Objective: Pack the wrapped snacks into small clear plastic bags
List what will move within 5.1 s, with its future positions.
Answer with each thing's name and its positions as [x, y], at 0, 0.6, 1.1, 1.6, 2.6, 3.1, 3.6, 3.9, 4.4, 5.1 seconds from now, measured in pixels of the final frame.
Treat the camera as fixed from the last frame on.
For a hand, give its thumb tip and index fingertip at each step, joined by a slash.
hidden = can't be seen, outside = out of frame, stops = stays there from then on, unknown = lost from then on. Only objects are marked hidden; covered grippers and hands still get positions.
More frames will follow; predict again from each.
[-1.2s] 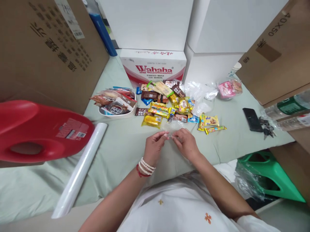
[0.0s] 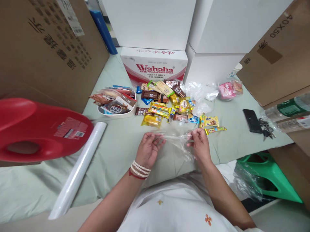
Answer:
clear plastic wrap sheet: [177, 140] [173, 134] [182, 131] [177, 136] [161, 149] [169, 151] [166, 151] stops
green-edged cracker packs: [161, 88] [161, 88] [161, 88] [161, 88] [161, 88] [161, 88] [161, 88] [158, 87] [155, 86] [167, 140]
left hand: [156, 133]/[151, 136] [154, 144]/[160, 131] [175, 133]/[173, 134] [168, 131]/[159, 124] [137, 157]/[140, 147] [155, 153]/[155, 139] [155, 154]/[153, 138] [155, 154]/[152, 138] [155, 155]/[151, 137] [151, 160]/[148, 142]
right hand: [193, 130]/[194, 134] [185, 134]/[186, 138] [189, 136]/[189, 140] [192, 147]/[191, 150] [185, 132]/[188, 135] [189, 144]/[190, 144] [174, 96]/[177, 96] [161, 93]/[168, 88] [161, 93]/[163, 86] [176, 146]/[174, 138]

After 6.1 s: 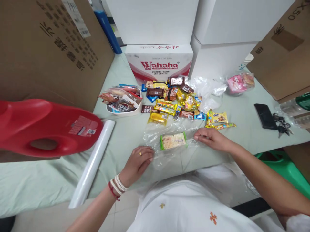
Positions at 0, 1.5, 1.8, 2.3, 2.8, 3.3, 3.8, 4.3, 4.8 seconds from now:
clear plastic wrap sheet: [172, 145] [174, 141] [175, 141] [185, 139] [180, 141] [163, 137] [169, 133] [183, 135] [238, 75]
green-edged cracker packs: [173, 141] [167, 142] [168, 143] [172, 138] [174, 140] [162, 137] [169, 133] [183, 135] [238, 74]
left hand: [150, 158]/[153, 158] [159, 139]/[150, 125] [151, 135]/[149, 134] [178, 146]/[178, 140] [176, 154]/[180, 140] [164, 156]/[171, 151] [151, 147]/[152, 144] [181, 137]/[180, 133] [161, 149]/[162, 148]
right hand: [195, 138]/[196, 143] [174, 149]/[166, 148] [172, 149]/[167, 149] [178, 153]/[172, 153] [194, 140]/[196, 142] [164, 141]/[168, 139] [176, 138]/[172, 137] [189, 140]/[187, 131] [239, 73]/[240, 75]

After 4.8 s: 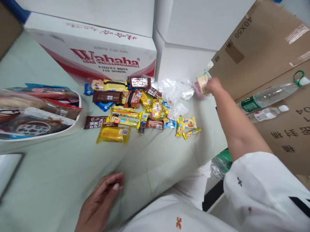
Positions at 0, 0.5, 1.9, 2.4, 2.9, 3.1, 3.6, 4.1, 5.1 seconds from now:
clear plastic wrap sheet: [203, 83] [200, 89] stops
green-edged cracker packs: [203, 83] [199, 89] stops
clear plastic wrap sheet: hidden hidden [144, 154] [148, 157] [157, 153] [150, 144] [140, 147] [143, 143] [151, 147]
left hand: [119, 185]/[122, 177] [113, 188]/[117, 182] [133, 151]/[135, 149] [129, 149]/[135, 146] [137, 156]/[138, 154] [130, 150]/[137, 157] [128, 144]/[139, 148] [122, 145]/[136, 145] [140, 164]/[135, 168]
right hand: [204, 80]/[205, 82] [195, 89]/[193, 88] [159, 156]/[156, 154] [151, 148]/[156, 149] [168, 136]/[171, 133] [180, 127]/[182, 126] [144, 165]/[146, 165] [140, 162]/[139, 163] [151, 149]/[154, 145]

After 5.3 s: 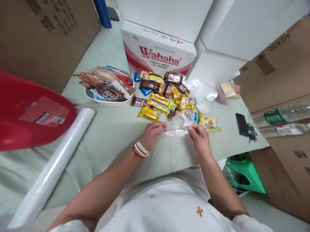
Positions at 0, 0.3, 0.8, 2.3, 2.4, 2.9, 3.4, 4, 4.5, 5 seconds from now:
clear plastic wrap sheet: [178, 126] [176, 131] [175, 141] [175, 149] [175, 143] [172, 141] [170, 142] [169, 137] [171, 141] [177, 150]
left hand: [164, 132]/[162, 133] [171, 128]/[168, 125] [172, 127]/[168, 134] [173, 131]/[171, 143] [169, 128]/[172, 141] [164, 122]/[164, 130] [163, 120]/[171, 127] [162, 117]/[168, 124] [165, 118]/[172, 124] [170, 131]/[169, 134]
right hand: [188, 127]/[188, 128] [183, 134]/[182, 135] [182, 140]/[181, 135] [177, 135]/[179, 130] [182, 129]/[182, 130] [185, 131]/[186, 133] [178, 130]/[179, 131] [186, 134]/[188, 137] [192, 132]/[190, 134] [189, 127]/[189, 131]

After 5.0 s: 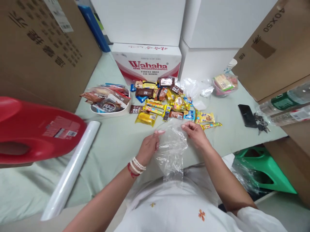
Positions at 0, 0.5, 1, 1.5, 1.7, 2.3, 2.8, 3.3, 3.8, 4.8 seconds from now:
clear plastic wrap sheet: [171, 148] [171, 145] [166, 150] [160, 145] [158, 141] [159, 138] [156, 137] [159, 147] [160, 146] [160, 140]
left hand: [161, 131]/[165, 134] [164, 131]/[161, 136] [154, 129]/[160, 127] [141, 127]/[149, 126] [138, 125]/[146, 125] [144, 132]/[144, 140] [136, 137]/[142, 143] [145, 145]/[146, 133] [149, 145]/[147, 132] [140, 136]/[146, 133]
right hand: [181, 125]/[184, 129] [185, 126]/[186, 127] [172, 133]/[174, 133] [172, 136]/[170, 128] [172, 135]/[173, 132] [173, 123]/[176, 124] [170, 132]/[174, 131] [164, 132]/[166, 132] [172, 127]/[168, 128] [166, 123]/[164, 122]

